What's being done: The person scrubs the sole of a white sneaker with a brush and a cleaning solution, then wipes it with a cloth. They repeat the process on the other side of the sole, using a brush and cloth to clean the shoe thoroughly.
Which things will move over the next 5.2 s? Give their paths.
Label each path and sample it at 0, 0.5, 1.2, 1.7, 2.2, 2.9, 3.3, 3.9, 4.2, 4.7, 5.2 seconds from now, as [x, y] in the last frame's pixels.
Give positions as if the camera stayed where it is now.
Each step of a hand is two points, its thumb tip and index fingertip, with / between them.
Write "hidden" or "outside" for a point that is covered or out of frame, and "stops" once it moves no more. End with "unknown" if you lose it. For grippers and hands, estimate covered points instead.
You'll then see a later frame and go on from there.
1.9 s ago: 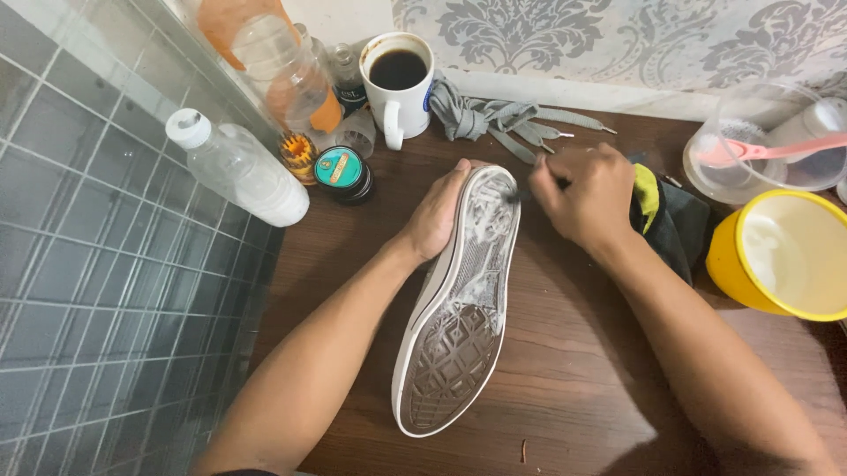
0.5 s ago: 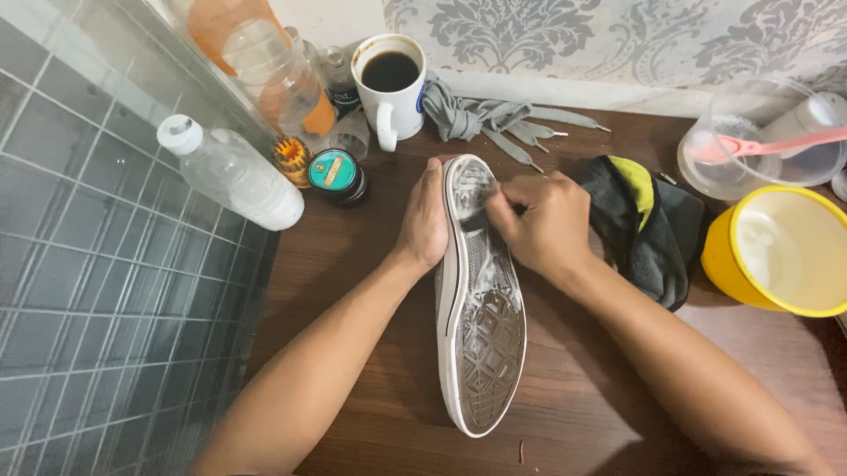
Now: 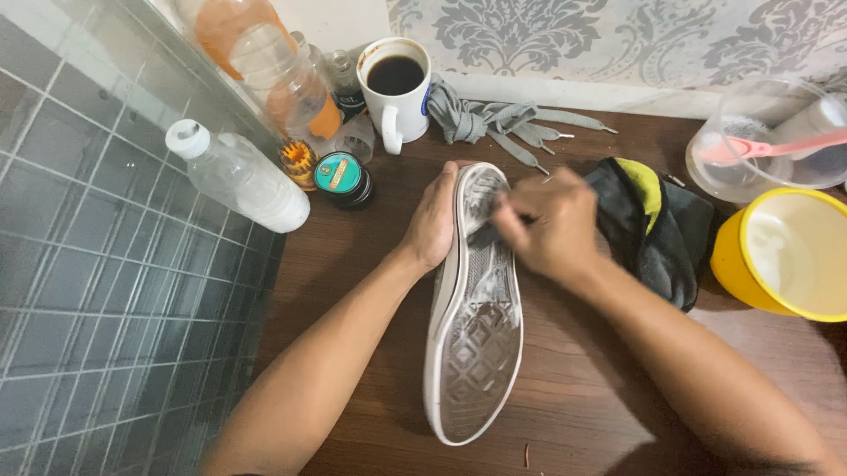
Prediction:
white-edged sneaker with brown sole: [478, 304] [452, 310] [447, 308] [443, 302] [438, 300] stops
long black toothbrush: [487, 233] [516, 249] [515, 247] [530, 240] [498, 246] [524, 263] [519, 198] [542, 237] [790, 170] [811, 240] [813, 267]
left hand: [456, 172]/[501, 177] [475, 172]/[515, 184] [462, 167]/[508, 185] [455, 160]/[492, 171] [459, 161]/[491, 171] [462, 158]/[494, 172] [461, 159]/[496, 167] [457, 161]/[489, 174] [460, 163]/[492, 176] [464, 161]/[507, 184] [450, 163]/[492, 175]
right hand: [496, 204]/[514, 227] [538, 166]/[559, 199] [473, 256]/[503, 277] [492, 239]/[520, 264] [508, 220]/[540, 238] [478, 284]/[510, 294] [535, 161]/[555, 195] [491, 231]/[523, 252] [796, 155]/[832, 194] outside/[802, 233] [623, 241]/[660, 193]

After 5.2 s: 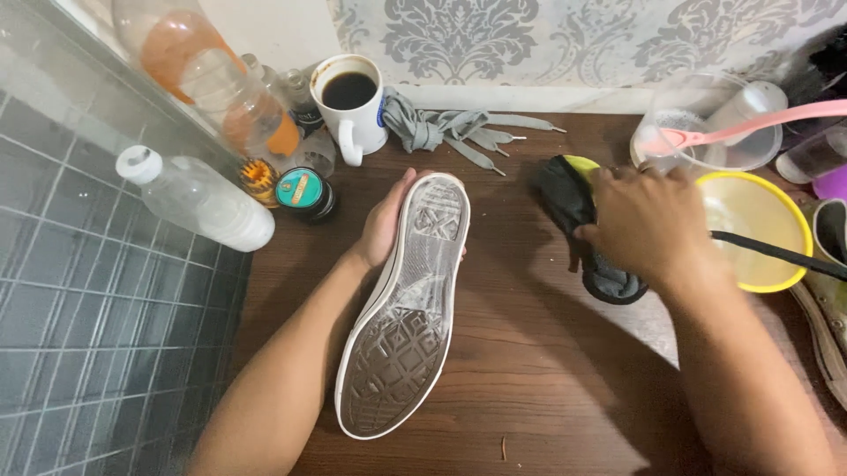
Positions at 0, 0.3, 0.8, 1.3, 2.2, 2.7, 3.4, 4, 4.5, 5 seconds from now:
dark gray and yellow cloth: [582, 218] [569, 228] [466, 204] [437, 219] [456, 222] [413, 273] [422, 301] [414, 308] [458, 295] [468, 230]
left hand: [407, 173]/[449, 182] [408, 175]/[453, 189] [422, 183]/[463, 186] [421, 183]/[466, 188] [420, 178]/[461, 190] [411, 172]/[445, 174] [405, 171]/[442, 175] [397, 172]/[429, 177] [397, 172]/[423, 177] [404, 172]/[443, 182]
right hand: [577, 235]/[606, 188] [580, 208]/[557, 166] [456, 213]/[477, 149] [438, 219]/[426, 181] [461, 207]/[443, 155] [388, 321]/[380, 277] [432, 330]/[397, 307] [432, 360]/[426, 334] [452, 312]/[460, 285] [469, 259]/[460, 242]

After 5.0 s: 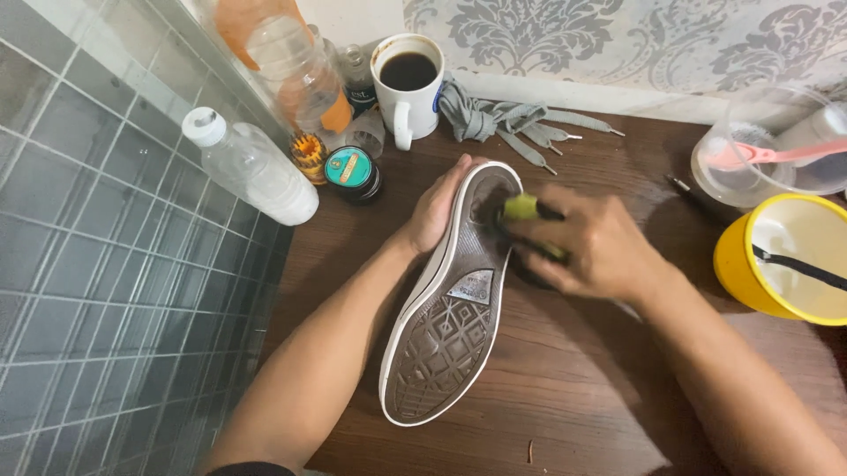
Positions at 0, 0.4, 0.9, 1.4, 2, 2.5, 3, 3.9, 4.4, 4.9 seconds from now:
dark gray and yellow cloth: [523, 225] [490, 235] [486, 217] [460, 331] [427, 375] [475, 408] [626, 283] [637, 232] stops
left hand: [457, 159]/[496, 173] [462, 160]/[501, 177] [463, 162]/[496, 177] [455, 162]/[479, 158] [450, 160]/[474, 153] [457, 155]/[488, 164] [456, 153]/[513, 177] [463, 150]/[515, 174] [485, 156]/[533, 176] [493, 164]/[531, 175]
right hand: [518, 255]/[510, 237] [492, 271]/[479, 254] [495, 247]/[482, 233] [469, 358]/[448, 345] [433, 396]/[433, 392] [488, 450]/[466, 446] [612, 306]/[628, 277] [595, 348]/[593, 290] [541, 328]/[549, 260] [746, 389]/[653, 299]

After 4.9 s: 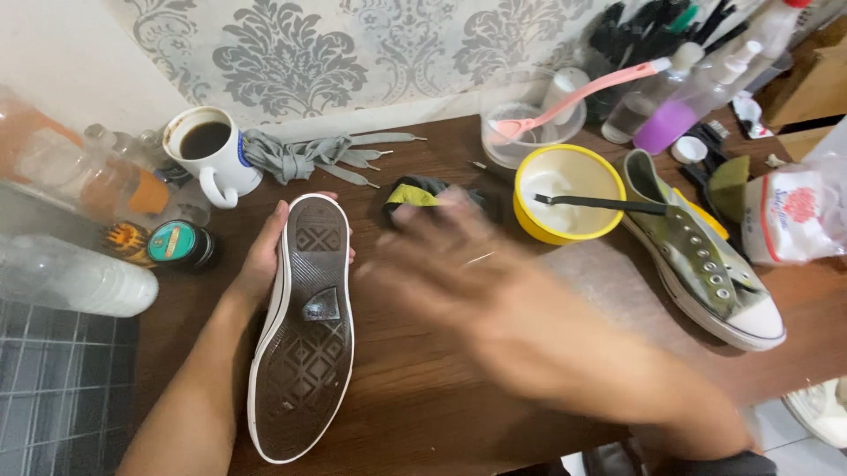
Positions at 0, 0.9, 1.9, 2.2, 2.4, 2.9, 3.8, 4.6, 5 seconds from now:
white-edged sneaker with brown sole: [306, 328] [311, 318] [309, 319] [308, 322] [307, 323] [307, 324] [305, 322] [341, 311] [341, 306]
small black stiff-bristled brush: hidden hidden hidden [746, 47] [685, 82] [584, 171] hidden [324, 195] [327, 195]
left hand: [283, 202]/[334, 199] [288, 202]/[340, 205] [288, 203]/[341, 205] [288, 203]/[342, 205] [288, 204]/[341, 207] [286, 202]/[340, 204] [276, 196]/[339, 199] [250, 216]/[292, 201] [247, 214]/[291, 198]
right hand: [451, 318]/[367, 274] [725, 148]/[733, 143] outside [762, 64]/[757, 64] [700, 97]/[701, 88] [604, 163]/[608, 181] [622, 131]/[633, 160] [318, 174]/[339, 193] [319, 174]/[339, 196]

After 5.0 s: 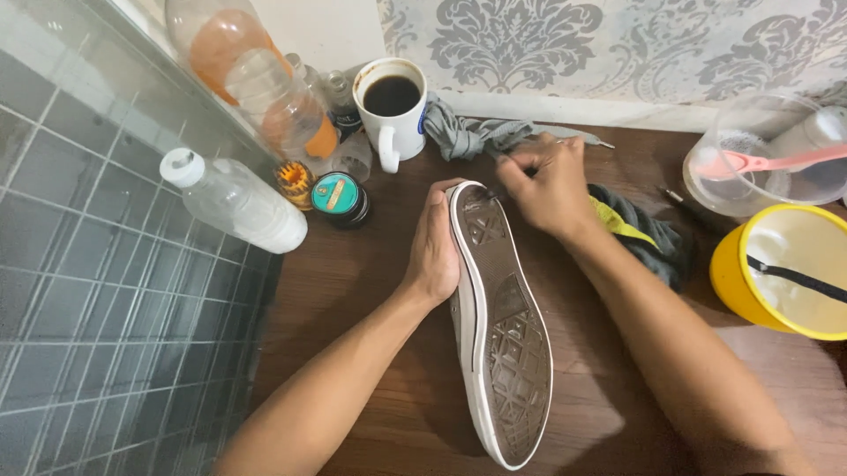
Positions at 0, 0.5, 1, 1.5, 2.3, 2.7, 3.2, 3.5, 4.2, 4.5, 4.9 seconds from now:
small black stiff-bristled brush: [500, 189] [497, 192] [486, 196] [502, 191] [488, 198] [481, 199] [500, 191] [494, 189] [491, 194] [480, 200] [487, 196]
right hand: [500, 165]/[513, 194] [499, 170]/[517, 205] [483, 170]/[501, 202] [508, 163]/[523, 194] [487, 177]/[504, 210] [485, 170]/[492, 205] [510, 165]/[518, 197] [498, 164]/[510, 197] [491, 168]/[508, 199] stops

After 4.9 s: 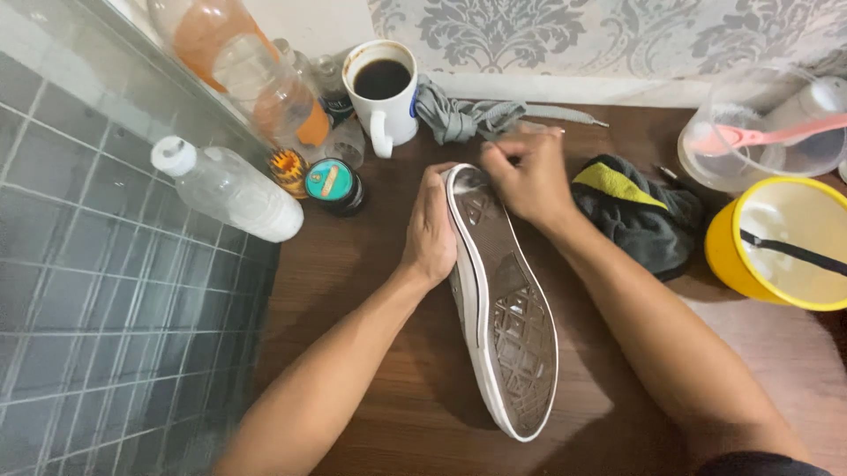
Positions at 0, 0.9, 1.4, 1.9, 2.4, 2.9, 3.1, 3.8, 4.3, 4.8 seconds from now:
white-edged sneaker with brown sole: [503, 304] [507, 304] [506, 301] [507, 301] [509, 302] [496, 303] [488, 309] [482, 315] [484, 325] [487, 322]
dark gray and yellow cloth: [638, 212] [638, 212] [638, 212] [638, 212] [638, 212] [638, 212] [635, 231] [553, 191] [496, 179] [486, 195]
small black stiff-bristled brush: [480, 176] [485, 171] [471, 177] [502, 172] [477, 174] [608, 107] [604, 157] [590, 119] [487, 198] [482, 222]
left hand: [427, 179]/[463, 174] [428, 176]/[467, 172] [421, 175]/[464, 171] [429, 174]/[467, 171] [433, 177]/[472, 173] [434, 167]/[475, 163] [442, 168]/[486, 166] [443, 174]/[491, 175] [446, 176]/[488, 185] [462, 190]/[497, 200]
right hand: [484, 151]/[499, 181] [491, 151]/[497, 171] [475, 151]/[485, 178] [507, 145]/[517, 167] [484, 154]/[490, 172] [576, 158]/[624, 126] [607, 203]/[623, 140] [569, 126]/[572, 169] [498, 202]/[493, 200] [483, 217]/[476, 209]

